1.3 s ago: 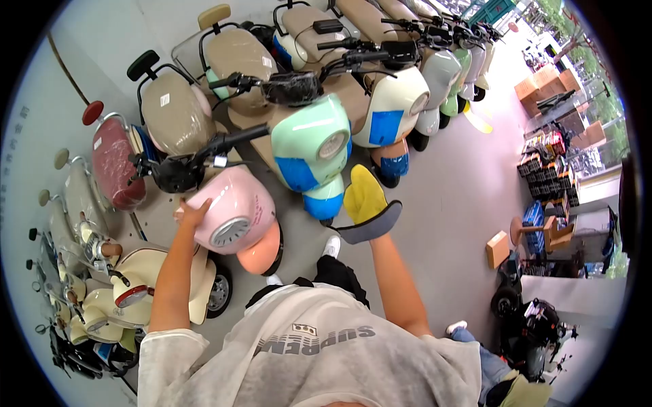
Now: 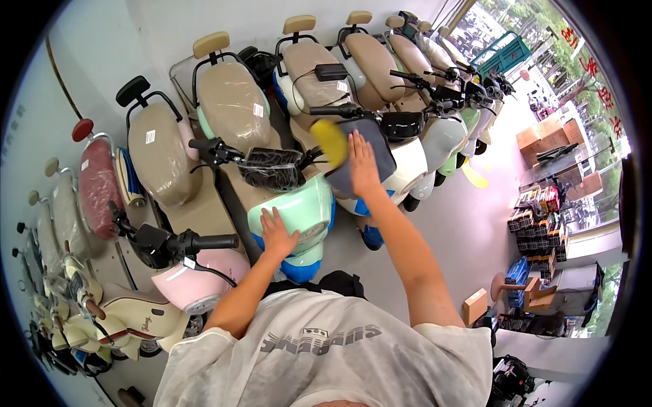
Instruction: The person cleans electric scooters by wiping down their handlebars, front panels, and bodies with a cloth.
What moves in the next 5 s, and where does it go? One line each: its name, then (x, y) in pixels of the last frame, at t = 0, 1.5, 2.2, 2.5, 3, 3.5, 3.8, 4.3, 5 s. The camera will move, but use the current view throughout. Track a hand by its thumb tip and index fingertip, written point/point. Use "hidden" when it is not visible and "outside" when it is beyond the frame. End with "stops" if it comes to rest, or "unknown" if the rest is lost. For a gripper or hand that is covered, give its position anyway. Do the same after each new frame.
grey and yellow cleaning cloth: (357, 155) (345, 147) (344, 153) (340, 153) (331, 153) (329, 153) (339, 149) (351, 153) (334, 149)
left hand: (296, 232)/(272, 209) (311, 211)/(264, 197) stops
right hand: (347, 163)/(352, 136) (368, 148)/(363, 134) (346, 167)/(353, 136) (332, 153)/(346, 134) (314, 149)/(329, 141) (323, 146)/(335, 136) (350, 155)/(357, 134) (368, 163)/(368, 129) (324, 153)/(316, 138)

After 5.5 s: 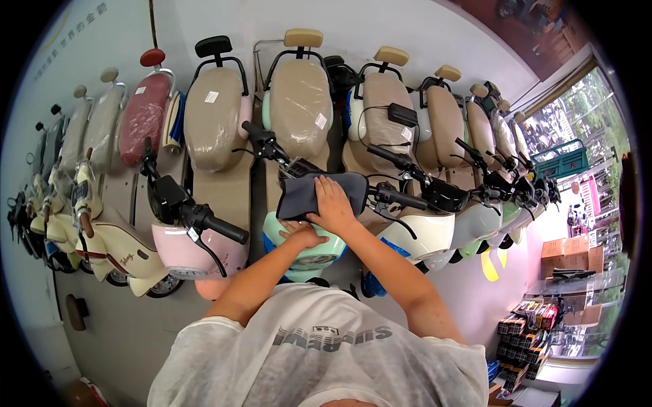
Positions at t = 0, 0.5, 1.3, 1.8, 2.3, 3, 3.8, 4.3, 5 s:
grey and yellow cleaning cloth: (321, 195) (302, 189) (300, 186) (310, 191) (308, 189) (297, 180) (280, 163) (276, 153) (268, 152)
left hand: (330, 239)/(300, 219) (328, 240)/(300, 218) (330, 241)/(299, 213) (314, 202)/(283, 187) (313, 175)/(274, 178) (290, 152)/(272, 133) (278, 141)/(249, 137) (272, 130)/(245, 134) (260, 131)/(255, 132)
right hand: (310, 213)/(318, 179) (297, 201)/(294, 167) (293, 199)/(281, 168) (339, 189)/(346, 169) (398, 184)/(403, 200) stops

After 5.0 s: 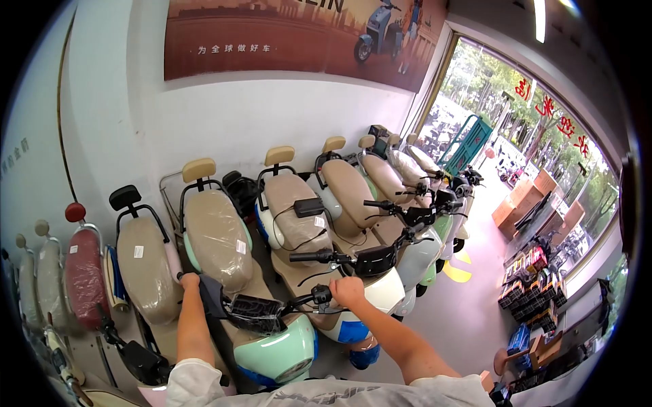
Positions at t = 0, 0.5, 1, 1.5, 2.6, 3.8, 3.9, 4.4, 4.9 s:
grey and yellow cleaning cloth: (208, 292) (208, 292) (210, 288) (225, 314) (258, 352) (272, 357) (273, 355) (283, 341) (285, 344)
left hand: (193, 276)/(189, 278) (188, 273)/(182, 282) (217, 290)/(193, 295) (211, 301)/(202, 301) (263, 342)/(238, 336) (307, 356)/(293, 336) (310, 354)/(298, 333) (311, 321)/(293, 307) (317, 346)/(314, 331)

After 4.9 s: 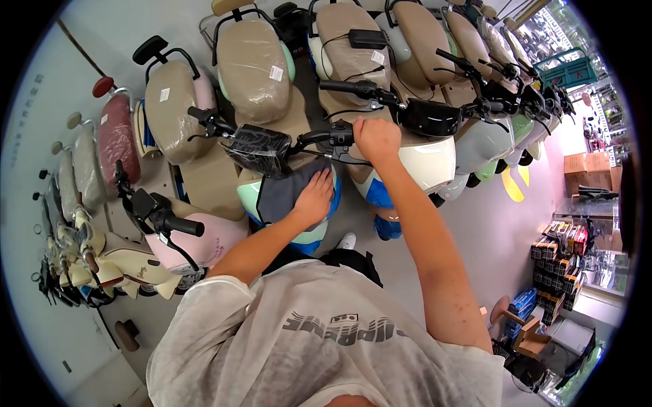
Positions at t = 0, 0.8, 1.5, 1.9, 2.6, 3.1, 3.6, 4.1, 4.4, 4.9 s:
grey and yellow cleaning cloth: (291, 191) (268, 202) (270, 210) (276, 230) (313, 224) (307, 222) (305, 226) (427, 264) (453, 251) (358, 99)
left hand: (328, 202)/(330, 182) (262, 175)/(245, 163) (239, 197)/(253, 190) (252, 210)/(262, 196) (297, 204)/(313, 198) (294, 209)/(313, 205) (330, 221)/(347, 222) (423, 243)/(431, 244) (449, 227)/(464, 220) (325, 82)/(337, 51)
right hand: (359, 121)/(368, 135) (361, 118)/(371, 133) (361, 118)/(372, 132) (361, 117)/(374, 130) (360, 117)/(371, 132) (336, 205)/(337, 200) (380, 378)/(382, 377) (536, 381)/(537, 378) (538, 311)/(536, 320) (534, 229)/(536, 235)

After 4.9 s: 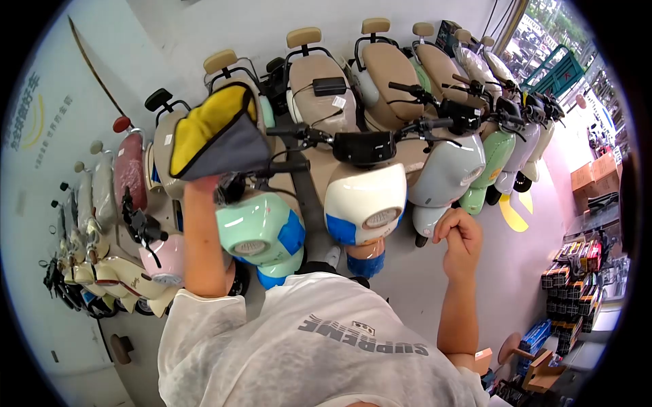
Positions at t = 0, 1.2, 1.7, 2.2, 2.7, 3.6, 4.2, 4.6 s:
grey and yellow cleaning cloth: (221, 135) (295, 136) (288, 134) (288, 128) (282, 124) (297, 127) (323, 125) (354, 130)
left hand: (189, 129)/(206, 108) (292, 144)/(288, 138) (287, 137)/(288, 132) (290, 137)/(295, 122) (273, 126)/(281, 114) (314, 141)/(324, 121) (350, 137)/(362, 120) (367, 136)/(367, 120)
right hand: (446, 231)/(443, 235) (429, 181)/(423, 177) (422, 180)/(416, 176) (424, 186)/(419, 183) (424, 186)/(419, 183) (413, 192)/(407, 188) (362, 149)/(363, 138) (369, 153)/(375, 148)

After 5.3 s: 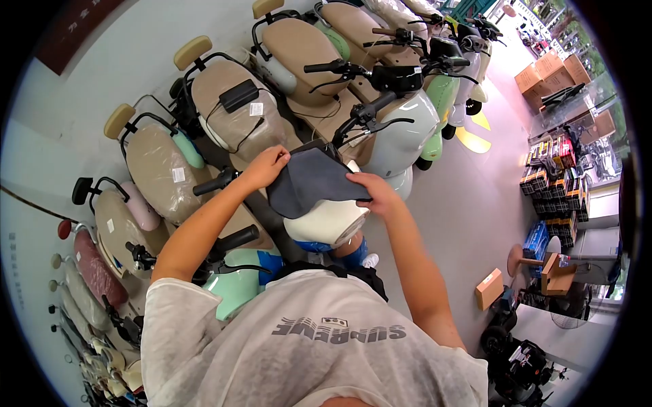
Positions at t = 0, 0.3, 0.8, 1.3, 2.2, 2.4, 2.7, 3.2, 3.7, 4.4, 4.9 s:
grey and yellow cleaning cloth: (311, 183) (312, 181) (309, 168) (315, 168) (324, 159) (323, 160) (321, 160) (319, 162) (314, 165) (315, 161) (340, 141)
left hand: (288, 158)/(286, 158) (282, 158)/(278, 159) (260, 160)/(254, 151) (312, 179)/(302, 152) (323, 184)/(304, 151) (323, 183)/(302, 149) (323, 181)/(298, 144) (322, 179)/(300, 148) (321, 175)/(285, 157) (298, 155)/(281, 156) (335, 128)/(332, 124)
right hand: (350, 173)/(350, 178) (359, 179)/(357, 179) (367, 141)/(369, 132) (339, 160)/(344, 146) (385, 113)/(377, 96) (381, 113)/(375, 96) (380, 115)/(371, 93) (377, 113)/(371, 94) (375, 119)/(369, 97) (375, 115)/(373, 106) (378, 114)/(376, 105)

